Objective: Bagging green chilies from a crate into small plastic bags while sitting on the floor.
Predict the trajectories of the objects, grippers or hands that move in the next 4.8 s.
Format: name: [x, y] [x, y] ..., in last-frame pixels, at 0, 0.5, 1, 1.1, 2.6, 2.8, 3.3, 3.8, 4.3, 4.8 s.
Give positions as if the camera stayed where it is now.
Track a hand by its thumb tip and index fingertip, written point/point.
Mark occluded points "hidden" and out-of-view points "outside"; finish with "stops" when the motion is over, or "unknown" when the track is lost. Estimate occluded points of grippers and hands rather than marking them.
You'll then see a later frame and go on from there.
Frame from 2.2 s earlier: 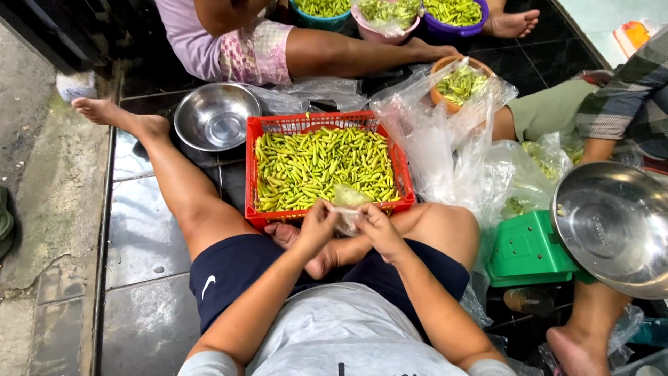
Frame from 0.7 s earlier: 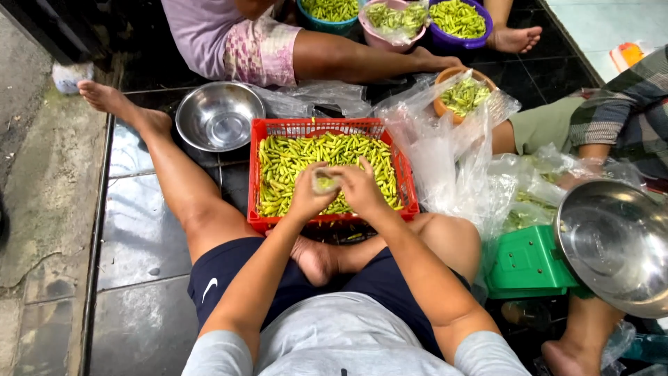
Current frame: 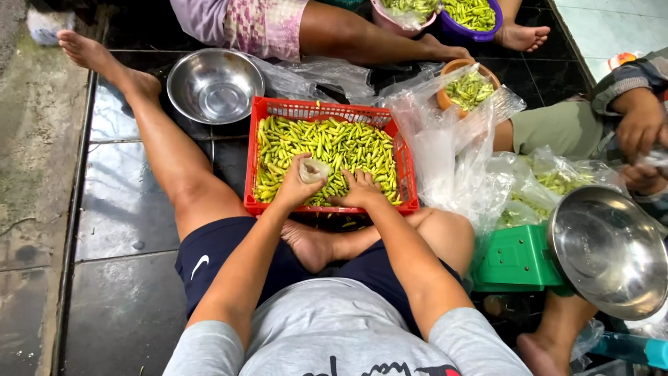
handful of green chilies: hidden hidden hidden hidden hidden hidden [347, 180] [316, 169] [310, 164] hidden
left hand: [330, 183]/[313, 154] [329, 188]/[316, 160] [324, 186]/[308, 159] [324, 186]/[309, 160] [322, 177]/[296, 150] [323, 179]/[300, 150] [322, 183]/[304, 153] [324, 185]/[306, 153] [326, 183]/[303, 153] [321, 178]/[298, 149]
right hand: [323, 200]/[342, 171] [323, 198]/[331, 178] [343, 189]/[338, 183] [346, 186]/[341, 180] [329, 205]/[338, 179] [332, 206]/[337, 187] [347, 185]/[341, 182] [320, 169]/[312, 165] [317, 168]/[301, 147] [330, 207]/[325, 185]

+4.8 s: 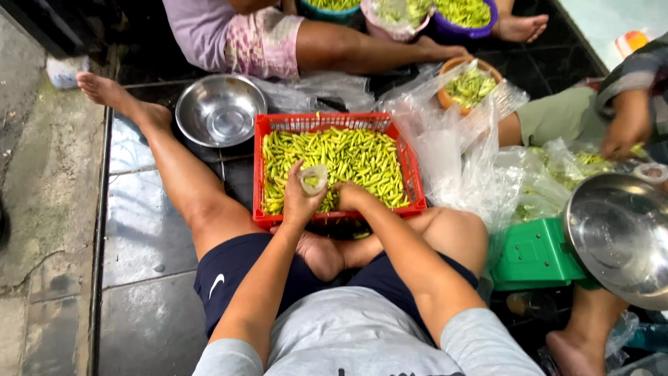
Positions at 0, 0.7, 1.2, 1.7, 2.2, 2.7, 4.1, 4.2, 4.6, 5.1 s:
small clear plastic bag: [313, 180] [318, 181] [319, 184] [318, 181] [324, 171] [324, 163] [331, 177] [329, 181] [324, 172] [317, 176]
handful of green chilies: hidden [345, 179] [321, 175] hidden hidden hidden hidden hidden hidden hidden
left hand: [324, 188]/[299, 161] [330, 195]/[310, 176] [330, 194]/[308, 173] [329, 191]/[303, 159] [315, 177]/[313, 167] [318, 176]/[311, 148] [332, 198]/[321, 183] [333, 199]/[321, 185] [328, 194]/[317, 182] [326, 195]/[312, 179]
right hand: [336, 216]/[331, 195] [347, 191]/[342, 179] [327, 178]/[314, 168] [325, 166]/[309, 155] [327, 171]/[324, 154] [327, 151]/[320, 139] [344, 170]/[332, 156] [338, 181]/[333, 162] [344, 157]/[335, 149] [324, 213]/[325, 187]

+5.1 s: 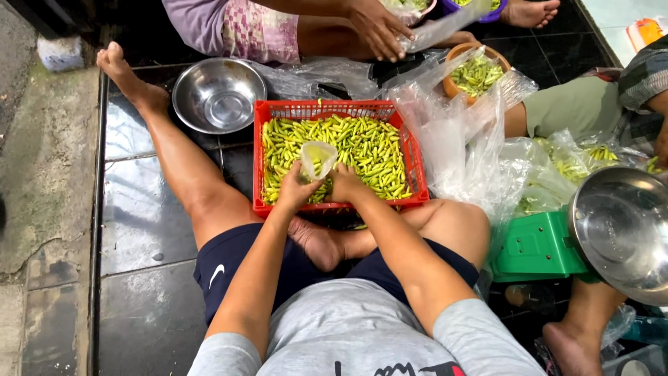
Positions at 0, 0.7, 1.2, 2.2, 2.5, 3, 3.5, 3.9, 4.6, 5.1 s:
small clear plastic bag: [316, 162] [320, 148] [321, 149] [321, 150] [317, 155] [325, 171] [338, 164] [347, 157] [333, 196] [297, 186]
left hand: [325, 182]/[311, 165] [328, 180]/[311, 166] [328, 179]/[313, 167] [329, 180]/[319, 169] [330, 183]/[318, 164] [330, 192]/[323, 169] [333, 192]/[327, 170] [338, 195]/[333, 168] [335, 205]/[361, 217] [294, 195]/[317, 190]
right hand: [323, 200]/[324, 174] [356, 175]/[351, 163] [341, 130]/[332, 120] [328, 127]/[323, 117] [324, 146]/[323, 140] [331, 163]/[324, 155] [359, 155]/[352, 134] [369, 152]/[384, 127] [331, 193]/[331, 194] [360, 211]/[345, 216]

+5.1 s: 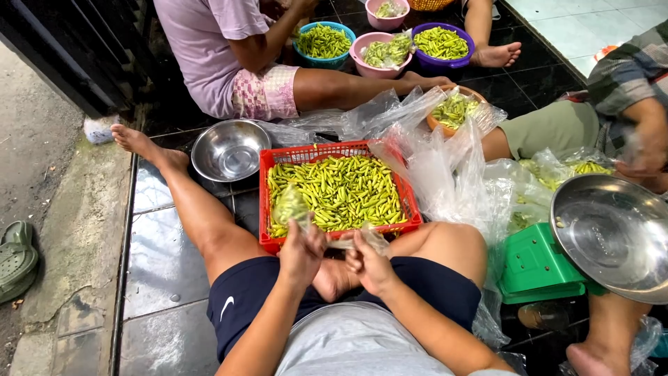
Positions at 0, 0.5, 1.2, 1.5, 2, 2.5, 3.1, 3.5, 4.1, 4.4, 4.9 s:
small clear plastic bag: [297, 214] [359, 273] [355, 268] [347, 273] [362, 281] [361, 282] [360, 293] [362, 274] [456, 93] [469, 79] [469, 79]
left hand: [295, 222]/[315, 217] [349, 279]/[356, 246] [331, 254]/[317, 227] [337, 264]/[325, 230] [348, 270]/[352, 260] [343, 270]/[347, 263] [349, 273]/[341, 261] [345, 246]/[342, 227] [332, 250]/[329, 235] [331, 254]/[330, 242] [332, 258]/[332, 246]
right hand: [355, 232]/[343, 238] [345, 258]/[338, 256] [343, 270]/[338, 260] [350, 271]/[346, 249] [349, 263]/[352, 262] [351, 269]/[357, 267] [354, 299]/[343, 260] [359, 267]/[355, 261] [438, 135]/[450, 132] [419, 178]/[432, 173] [404, 170]/[407, 170]

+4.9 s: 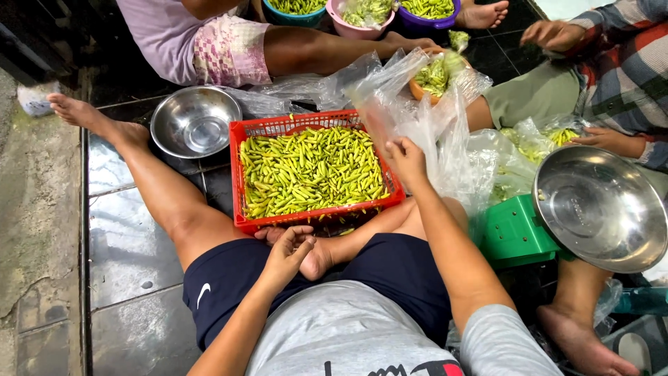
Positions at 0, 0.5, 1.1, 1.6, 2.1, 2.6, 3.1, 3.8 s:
small clear plastic bag: [378, 125] [372, 172] [321, 191] [306, 210] [333, 215] [338, 226] [335, 228] [338, 217]
left hand: [312, 240]/[312, 227] [352, 238]/[348, 203] [331, 215]/[325, 225] [327, 219]/[325, 220] [336, 235]/[330, 225] [332, 239]/[331, 225] [326, 232]/[323, 218] [335, 234]/[332, 203]
right hand: [387, 144]/[390, 144] [376, 156]/[373, 150] [338, 220]/[341, 205] [343, 222]/[342, 221] [334, 238]/[340, 231] [345, 228]/[348, 234] [340, 232]/[344, 231] [342, 228]/[338, 214]

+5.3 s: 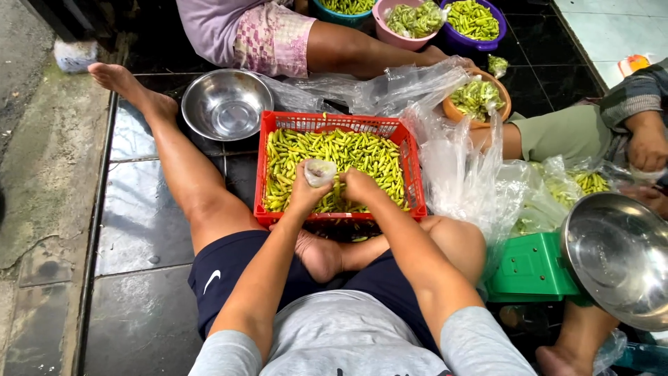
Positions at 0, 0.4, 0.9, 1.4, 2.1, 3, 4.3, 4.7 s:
small clear plastic bag: [319, 172] [333, 175] [327, 174] [325, 174] [328, 176] [326, 178] [330, 185] [331, 187]
handful of green chilies: hidden [347, 154] [331, 167] [329, 169] [329, 172] hidden hidden hidden
left hand: [339, 182]/[315, 159] [345, 188]/[327, 164] [344, 184]/[325, 165] [346, 185]/[323, 160] [344, 188]/[321, 158] [338, 185]/[314, 157] [350, 200]/[339, 186] [351, 201]/[344, 185]
right hand: [341, 195]/[337, 185] [345, 160]/[343, 154] [333, 181]/[319, 161] [334, 173]/[325, 163] [333, 168]/[320, 159] [334, 174]/[334, 160] [335, 181]/[332, 180] [337, 188]/[326, 172]

